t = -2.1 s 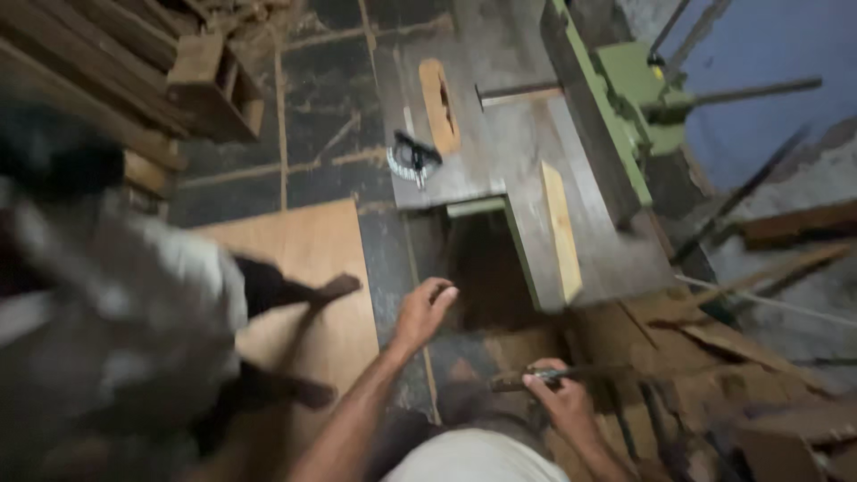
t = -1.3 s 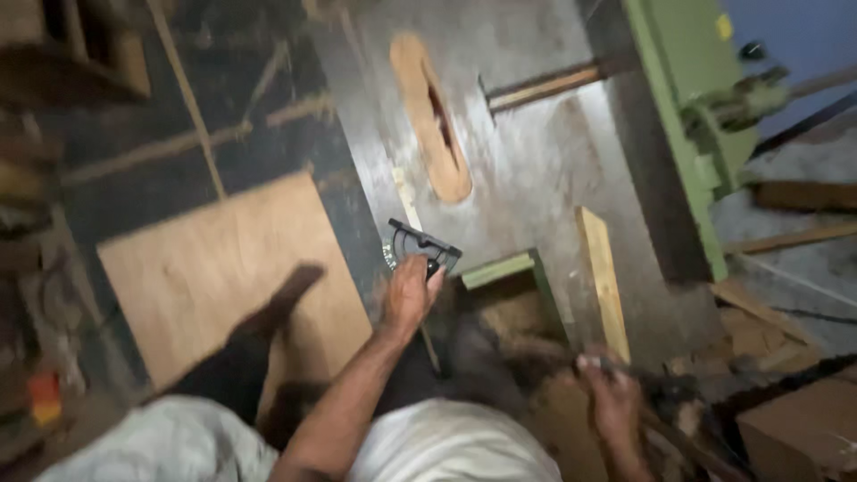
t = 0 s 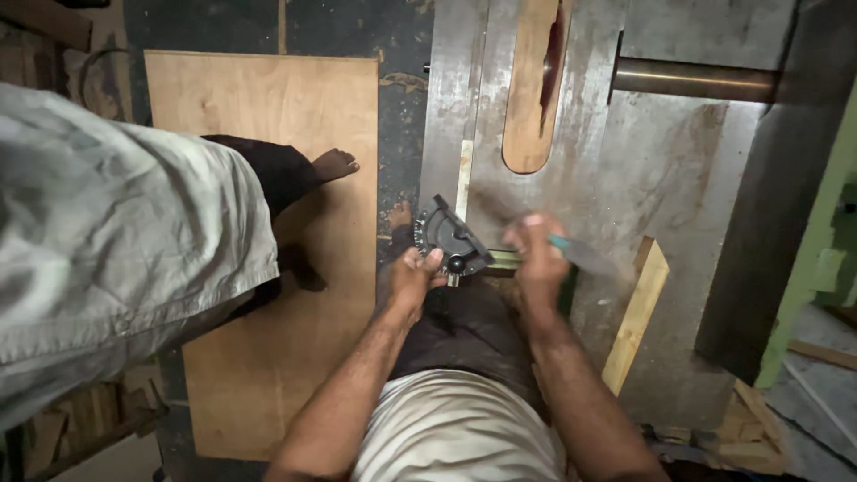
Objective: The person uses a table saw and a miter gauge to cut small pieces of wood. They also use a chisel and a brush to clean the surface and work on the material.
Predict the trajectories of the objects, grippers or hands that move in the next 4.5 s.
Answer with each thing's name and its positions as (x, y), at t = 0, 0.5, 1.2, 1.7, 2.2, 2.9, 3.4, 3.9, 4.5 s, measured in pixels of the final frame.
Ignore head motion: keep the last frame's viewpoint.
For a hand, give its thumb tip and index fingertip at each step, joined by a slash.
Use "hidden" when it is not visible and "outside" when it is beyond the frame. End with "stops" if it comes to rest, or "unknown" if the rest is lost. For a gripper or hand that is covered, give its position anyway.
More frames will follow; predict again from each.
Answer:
black miter gauge: (451, 240) (455, 246) (449, 246) (451, 241) (449, 243) (436, 246) (452, 247) (453, 237) (404, 224)
wooden-handled chisel: (546, 240) (549, 238) (556, 230) (517, 240) (566, 235) (627, 265) (589, 282) stops
left hand: (438, 251)/(435, 260) (439, 256)/(424, 270) (434, 260)/(426, 271) (434, 255)/(428, 265) (434, 253)/(428, 262) (421, 259)/(414, 269) (435, 255)/(433, 262) (479, 278)/(457, 258) (403, 288)/(391, 273)
right hand: (535, 223)/(534, 212) (541, 224)/(538, 217) (540, 219)/(539, 212) (520, 221)/(520, 216) (527, 223)/(528, 214) (596, 258)/(594, 265) (498, 300)/(512, 278) (461, 288)/(472, 278) (398, 259)/(384, 253)

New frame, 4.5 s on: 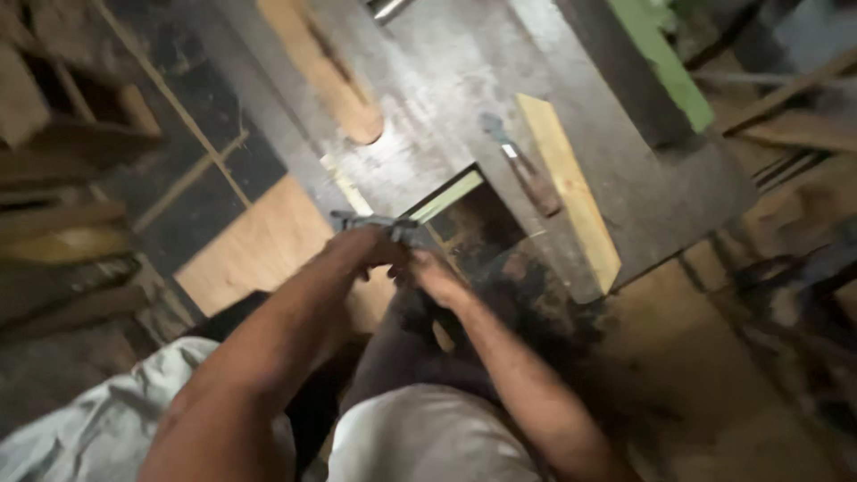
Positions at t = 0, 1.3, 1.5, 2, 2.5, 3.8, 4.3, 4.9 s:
black miter gauge: (375, 228) (353, 216) (338, 214) (356, 194) (473, 155) (501, 72) (496, 68) (488, 64)
pale wood strip with mitered ends: (569, 191) (569, 191) (569, 191) (592, 189) (483, 82) outside outside outside
left hand: (407, 274)/(391, 270) (372, 237)/(345, 235) (352, 233)/(328, 226) (382, 217)/(363, 211) (445, 128)/(463, 87) (490, 63)/outside (356, 3)/(370, 4) (480, 57)/outside
right hand: (405, 258)/(394, 263) (376, 247)/(371, 256) (416, 267)/(420, 258) (553, 248)/(578, 236) (537, 159)/(542, 114) (508, 62)/(512, 30) (503, 64)/(511, 27) (495, 59)/(507, 17)

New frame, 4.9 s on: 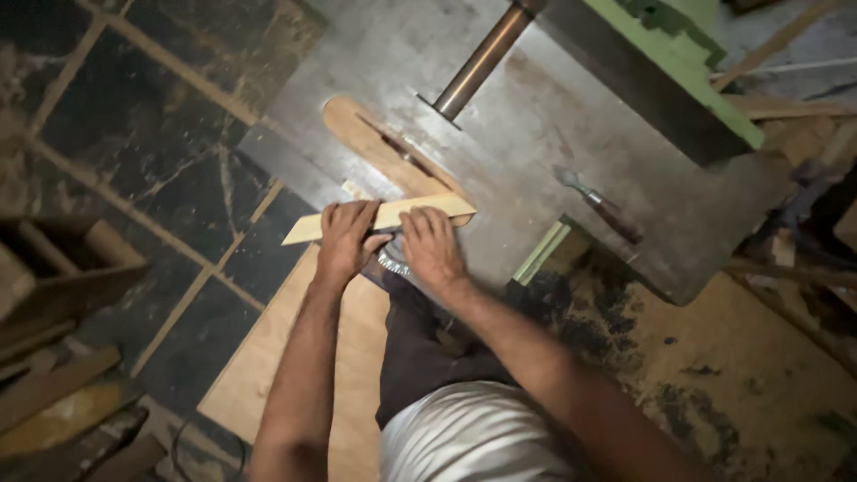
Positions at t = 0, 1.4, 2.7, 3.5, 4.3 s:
black miter gauge: (394, 250) (385, 245) (375, 242) (383, 247) (401, 260)
pale wood strip with mitered ends: (380, 217) (378, 212) (369, 208) (376, 214) (394, 227)
left hand: (389, 241)/(376, 202) (381, 234)/(373, 196) (375, 230)/(361, 194) (382, 234)/(368, 198) (400, 250)/(388, 215)
right hand: (402, 240)/(404, 213) (392, 233)/(398, 211) (384, 228)/(389, 205) (392, 232)/(395, 212) (411, 250)/(414, 229)

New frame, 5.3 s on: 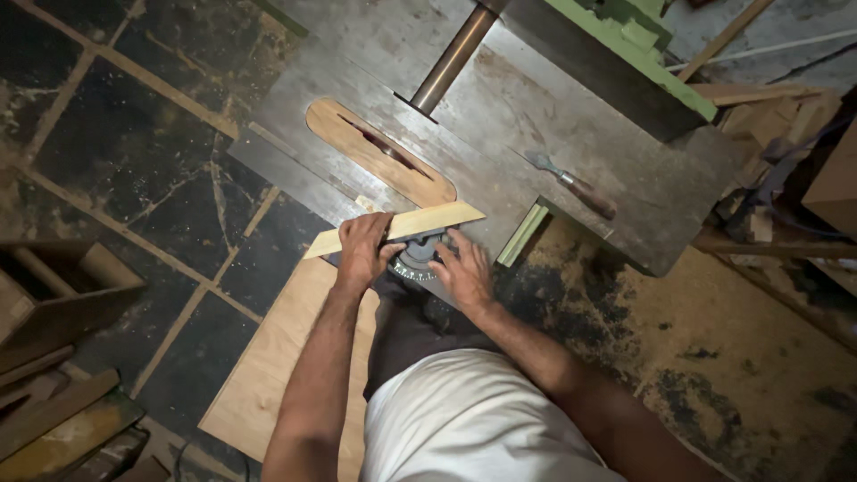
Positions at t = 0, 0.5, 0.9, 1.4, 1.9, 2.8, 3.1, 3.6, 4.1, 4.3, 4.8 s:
black miter gauge: (416, 252) (421, 255) (423, 256) (425, 256) (455, 279) (446, 267) (448, 269) (460, 257) (488, 253) (495, 256) (501, 254)
wooden-handled chisel: (565, 178) (565, 178) (565, 178) (565, 178) (565, 178) (565, 178) (565, 178) (582, 176) (574, 152) (586, 104) (596, 84)
pale wood strip with mitered ends: (394, 226) (401, 231) (401, 232) (403, 233) (461, 256) (667, 144) stops
left hand: (404, 248)/(392, 214) (406, 251)/(394, 217) (407, 252)/(394, 217) (400, 257)/(398, 218) (422, 274)/(432, 240) (419, 280)/(419, 293) (428, 281)/(424, 296) (493, 280)/(470, 267) (529, 273)/(471, 252) (534, 275)/(473, 253) (531, 274)/(482, 252)
right hand: (432, 269)/(437, 245) (434, 272)/(440, 248) (433, 272)/(440, 249) (438, 270)/(445, 248) (482, 293)/(501, 250) (518, 267)/(522, 254) (459, 284)/(462, 265) (580, 183)/(586, 171) (564, 157)/(565, 147) (573, 114)/(576, 106) (565, 118)/(568, 110)

